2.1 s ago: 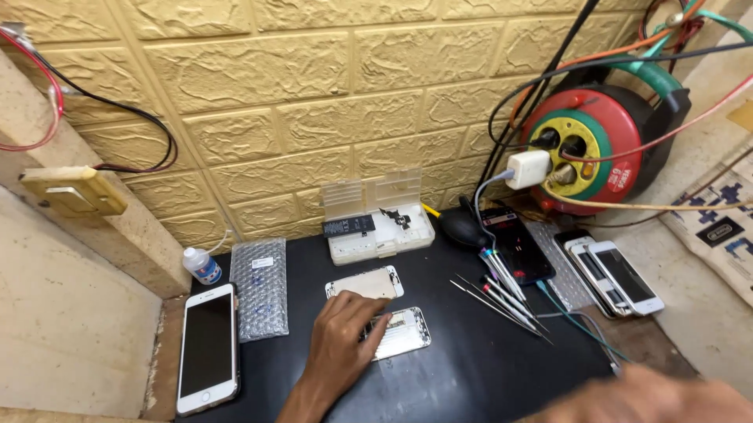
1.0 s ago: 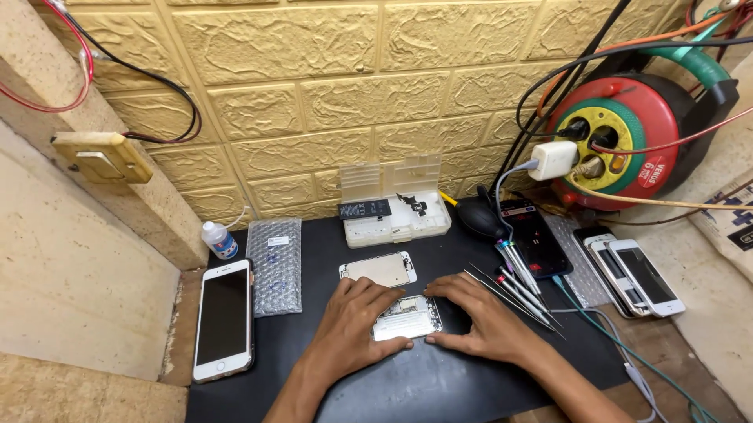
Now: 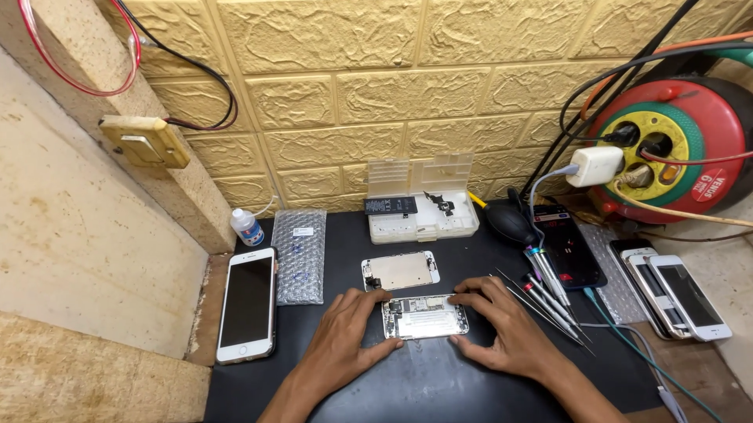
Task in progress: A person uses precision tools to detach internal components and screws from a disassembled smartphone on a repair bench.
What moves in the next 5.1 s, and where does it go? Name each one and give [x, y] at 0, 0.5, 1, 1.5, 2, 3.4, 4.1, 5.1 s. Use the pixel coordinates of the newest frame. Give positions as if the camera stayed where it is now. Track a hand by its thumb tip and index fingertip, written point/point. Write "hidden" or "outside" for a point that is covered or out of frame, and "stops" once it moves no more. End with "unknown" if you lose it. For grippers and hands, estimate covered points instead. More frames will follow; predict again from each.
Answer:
left hand: [400, 342]/[389, 297] [401, 342]/[391, 299] [403, 344]/[400, 304] [402, 343]/[401, 315] [402, 344]/[394, 302] [403, 345]/[393, 300] [402, 345]/[393, 299] [400, 343]/[402, 316]
right hand: [451, 339]/[450, 303] [448, 326]/[443, 305] [451, 318]/[444, 305] [451, 314]/[445, 302] [444, 310]/[444, 299] [444, 305]/[439, 288] stops

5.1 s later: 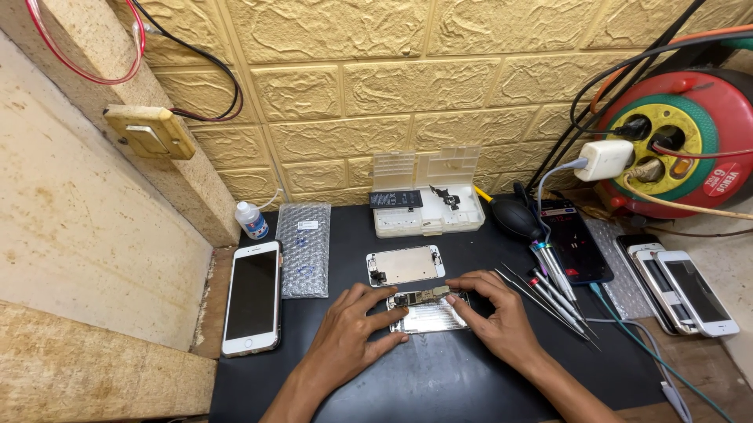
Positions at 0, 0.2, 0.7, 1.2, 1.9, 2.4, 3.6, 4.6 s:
silver phone rear housing: [429, 313] [429, 312] [430, 311] [434, 328] stops
phone logic board: [424, 296] [426, 295] [437, 287] [441, 289] [420, 287] [419, 286] [418, 282] [418, 274]
white phone screen assembly: [405, 266] [405, 266] [405, 266] [405, 266] [405, 266] [406, 264] [421, 258] [421, 251]
left hand: [405, 337]/[406, 310] [405, 338]/[408, 307] [405, 338]/[396, 297] [408, 362]/[396, 318] [414, 368]/[400, 322] [395, 304]/[371, 271] [400, 302]/[387, 264] [395, 297]/[388, 266]
right hand: [449, 299]/[445, 284] [451, 299]/[447, 285] [463, 292]/[460, 278] [466, 289]/[462, 278] [446, 294]/[445, 281] [443, 296]/[447, 286] [439, 289]/[442, 276] [445, 357]/[440, 298]

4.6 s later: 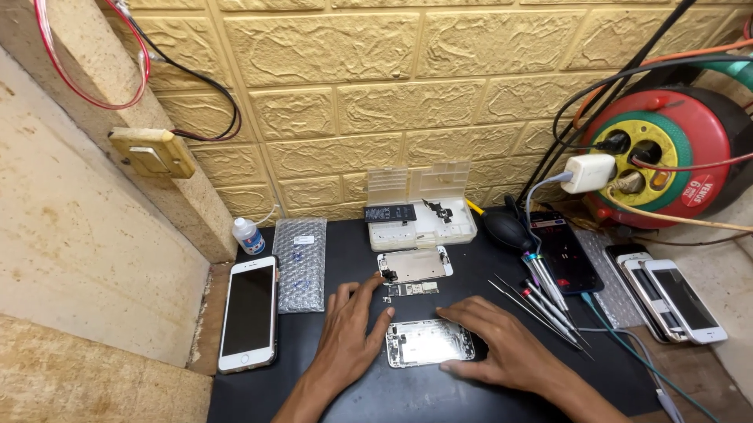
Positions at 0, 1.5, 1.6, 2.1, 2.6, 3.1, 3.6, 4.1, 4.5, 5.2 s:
silver phone rear housing: [431, 342] [421, 316] stops
left hand: [390, 311]/[383, 280] [391, 339]/[386, 297] [392, 339]/[386, 297] [391, 340]/[385, 301] [392, 340]/[391, 305] [393, 341]/[382, 303] [395, 343]/[375, 306] stops
right hand: [440, 369]/[434, 311] [443, 340]/[443, 285] [442, 340]/[443, 285] [443, 340]/[444, 285] [443, 338]/[443, 287] [447, 325]/[443, 288] [407, 310]/[399, 297] [400, 307]/[382, 300] [398, 304]/[386, 303] [393, 305]/[376, 303]

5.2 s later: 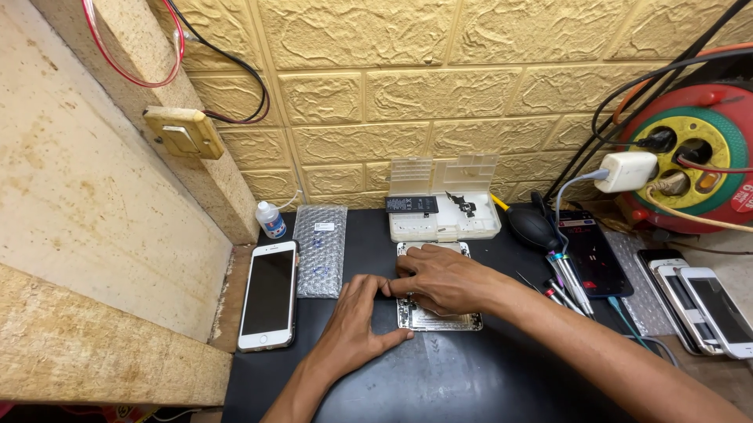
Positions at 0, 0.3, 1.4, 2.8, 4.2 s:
right hand: [410, 298]/[393, 295] [417, 296]/[404, 291] [407, 304]/[411, 296] [406, 272]/[402, 274] [408, 312]/[402, 303]

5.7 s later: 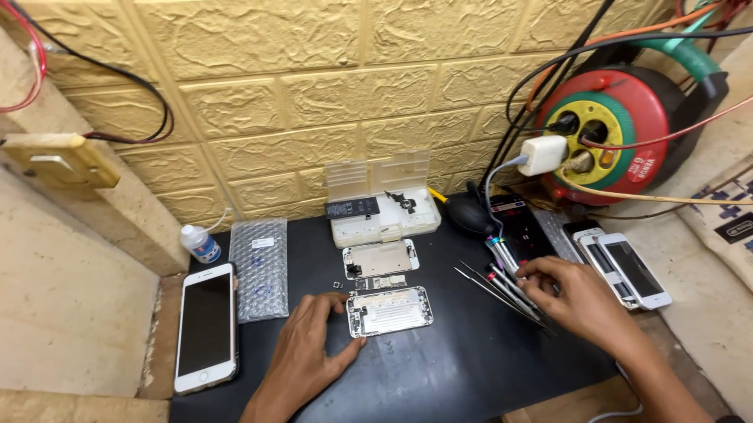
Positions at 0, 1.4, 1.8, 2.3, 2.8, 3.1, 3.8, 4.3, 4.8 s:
red-capped precision screwdriver: [512, 293] [505, 292] [511, 271] [399, 269] [370, 276] [367, 276] [359, 280] stops
right hand: [524, 284]/[521, 284] [493, 293]/[508, 293] [496, 282]/[504, 274] [396, 283]/[409, 246] [366, 291]/[375, 254] [364, 290]/[371, 254] [360, 296]/[359, 257] [359, 298]/[359, 258] [356, 302]/[360, 256]

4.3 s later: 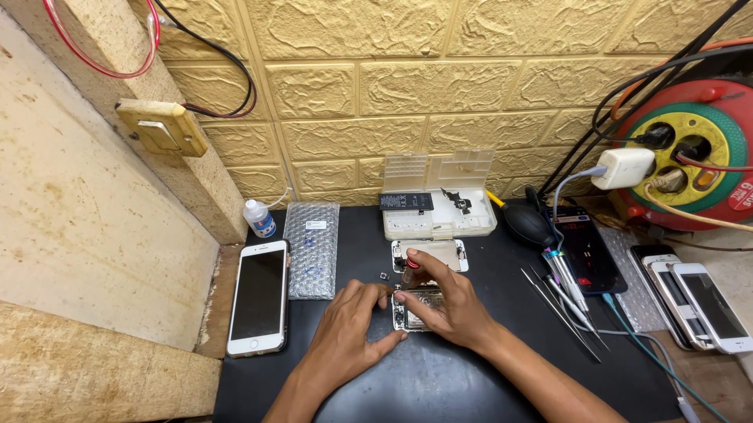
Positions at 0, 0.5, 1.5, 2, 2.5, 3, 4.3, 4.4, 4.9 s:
red-capped precision screwdriver: [408, 275] [409, 276] [422, 261] [415, 286] [416, 285] [418, 285] [416, 293] stops
tiny metal bracket: hidden hidden hidden hidden [397, 293] [394, 292] [373, 286] [374, 284] hidden
left hand: [403, 336]/[387, 305] [404, 336]/[385, 307] [406, 328]/[395, 291] [394, 310]/[398, 295] [396, 304]/[396, 298] [392, 295]/[391, 295] [371, 285]/[372, 277] [370, 284]/[373, 274] [379, 289]/[381, 278]
right hand: [405, 293]/[411, 253] [402, 296]/[413, 252] [425, 277]/[427, 237] [419, 300]/[419, 307] [415, 296]/[426, 306] [414, 295]/[422, 306] [415, 302]/[415, 310] [413, 305]/[413, 310] [412, 308]/[409, 309]

